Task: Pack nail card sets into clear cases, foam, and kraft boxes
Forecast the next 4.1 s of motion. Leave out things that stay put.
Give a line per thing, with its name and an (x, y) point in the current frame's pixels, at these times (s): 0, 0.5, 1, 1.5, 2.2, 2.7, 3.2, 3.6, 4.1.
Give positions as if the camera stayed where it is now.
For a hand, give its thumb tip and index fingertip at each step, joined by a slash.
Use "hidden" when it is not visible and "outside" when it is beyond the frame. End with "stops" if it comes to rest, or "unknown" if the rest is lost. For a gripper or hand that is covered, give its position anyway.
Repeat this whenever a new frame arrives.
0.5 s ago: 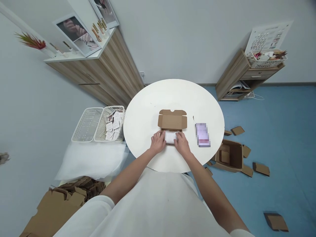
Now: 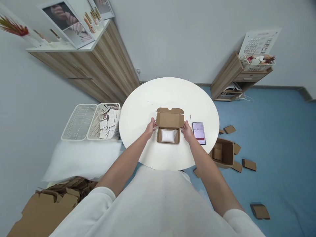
kraft cardboard mailer box: (169, 128) (168, 132) (168, 141) (167, 145) (166, 145) (166, 144) stops
left hand: (152, 118)/(156, 120) (149, 123)/(158, 125) (146, 131)/(157, 131) (156, 145)/(159, 142) (162, 153)/(159, 143) (160, 153)/(155, 141) (157, 141)/(156, 134) (156, 141)/(156, 134) (152, 137)/(155, 136)
right hand: (187, 121)/(181, 120) (187, 126)/(178, 126) (188, 132)/(179, 131) (180, 148)/(178, 141) (174, 154)/(175, 147) (176, 154)/(180, 141) (179, 140)/(178, 136) (179, 140)/(177, 136) (179, 141)/(177, 140)

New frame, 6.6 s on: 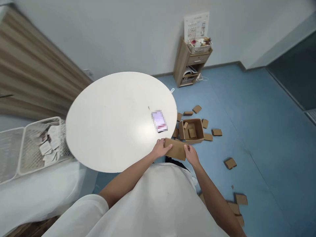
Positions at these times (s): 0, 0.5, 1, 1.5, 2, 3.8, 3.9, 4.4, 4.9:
kraft cardboard mailer box: (175, 149) (208, 129) hidden hidden hidden hidden hidden hidden hidden
white card of dark red press-on nails: hidden hidden hidden hidden hidden (35, 151) (30, 153) (36, 182) (73, 173)
left hand: (171, 145)/(166, 140) (201, 142)/(195, 132) (156, 148)/(154, 143) (92, 184)/(94, 178) (48, 197)/(53, 190) unknown

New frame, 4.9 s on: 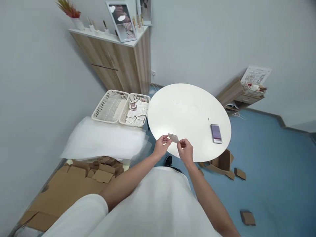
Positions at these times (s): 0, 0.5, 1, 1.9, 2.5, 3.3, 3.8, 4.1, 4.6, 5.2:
white card of dark red press-on nails: (173, 138) (187, 133) (193, 136) (191, 136) (181, 130) (165, 124) (158, 124) (157, 125) (157, 123) (157, 119)
left hand: (171, 140)/(169, 137) (187, 134)/(184, 135) (193, 134)/(193, 134) (189, 136)/(187, 129) (178, 135)/(178, 123) (162, 127)/(161, 120) (156, 128)/(154, 121) (156, 129)/(153, 123) (155, 133)/(155, 126) (154, 129)/(154, 122)
right hand: (179, 144)/(179, 145) (195, 141)/(194, 137) (200, 131)/(197, 129) (196, 143)/(195, 131) (184, 136)/(185, 126) (167, 130)/(170, 121) (158, 128)/(162, 120) (157, 129)/(161, 121) (159, 133)/(159, 127) (157, 128)/(157, 124)

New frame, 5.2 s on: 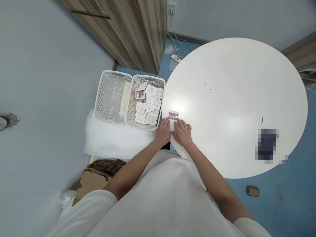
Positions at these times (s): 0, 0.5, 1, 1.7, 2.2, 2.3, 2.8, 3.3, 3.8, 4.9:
clear hinged plastic case: hidden hidden hidden hidden hidden hidden hidden hidden (114, 119) (142, 182)
left hand: (171, 132)/(171, 121) (170, 131)/(170, 120) (171, 132)/(171, 120) (172, 146)/(172, 135) (167, 167)/(164, 157) (161, 169)/(158, 159) (124, 172)/(122, 161) (115, 138)/(113, 131) (118, 125)/(115, 121) (135, 186)/(140, 171)
right hand: (174, 131)/(174, 123) (174, 131)/(175, 122) (174, 132)/(175, 122) (185, 151)/(184, 139) (188, 163)/(182, 154) (182, 163)/(176, 155) (136, 161)/(132, 154) (119, 124)/(117, 118) (120, 121)/(121, 118) (142, 187)/(144, 167)

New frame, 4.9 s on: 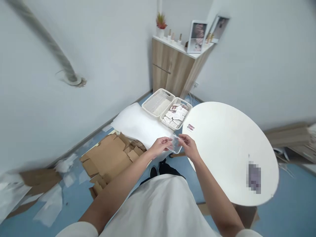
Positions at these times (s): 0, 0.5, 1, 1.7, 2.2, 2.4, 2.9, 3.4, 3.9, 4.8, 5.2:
clear hinged plastic case: (175, 144) (213, 162) (243, 170) (242, 169) (244, 172) (246, 173) (246, 175) (247, 174) (232, 169) (220, 163) (219, 163)
left hand: (172, 142)/(172, 140) (211, 163)/(208, 159) (244, 169)/(238, 167) (244, 180)/(237, 157) (244, 181)/(240, 164) (247, 183)/(240, 163) (249, 184)/(240, 165) (246, 181)/(239, 163) (230, 176)/(224, 166) (214, 170)/(212, 163) (213, 172)/(210, 165)
right hand: (180, 140)/(179, 135) (222, 172)/(221, 166) (244, 180)/(244, 172) (253, 177)/(247, 174) (253, 185)/(251, 172) (253, 184)/(251, 173) (250, 184)/(249, 173) (261, 178)/(253, 172) (244, 172)/(236, 166) (226, 176)/(224, 170) (226, 177)/(222, 172)

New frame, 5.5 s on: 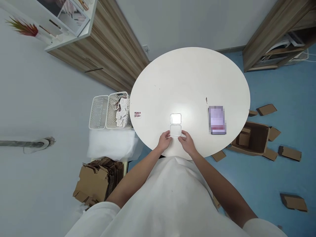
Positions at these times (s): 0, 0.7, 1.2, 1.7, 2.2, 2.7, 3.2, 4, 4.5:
white card of dark red press-on nails: (137, 115) (137, 115) (137, 115) (138, 115) (139, 117) (149, 126) (167, 136) (175, 130) (176, 130)
left hand: (172, 138)/(170, 131) (160, 140)/(160, 134) (137, 131)/(139, 126) (137, 120)/(136, 110) (137, 122)/(137, 113) (148, 131)/(148, 119) (164, 144)/(166, 129) (172, 137)/(172, 125) (172, 136)/(173, 125)
right hand: (179, 138)/(181, 131) (179, 140)/(185, 133) (148, 132)/(152, 124) (141, 119)/(144, 111) (142, 121)/(144, 112) (152, 133)/(155, 120) (172, 142)/(173, 130) (180, 136)/(179, 125) (182, 136)/(179, 124)

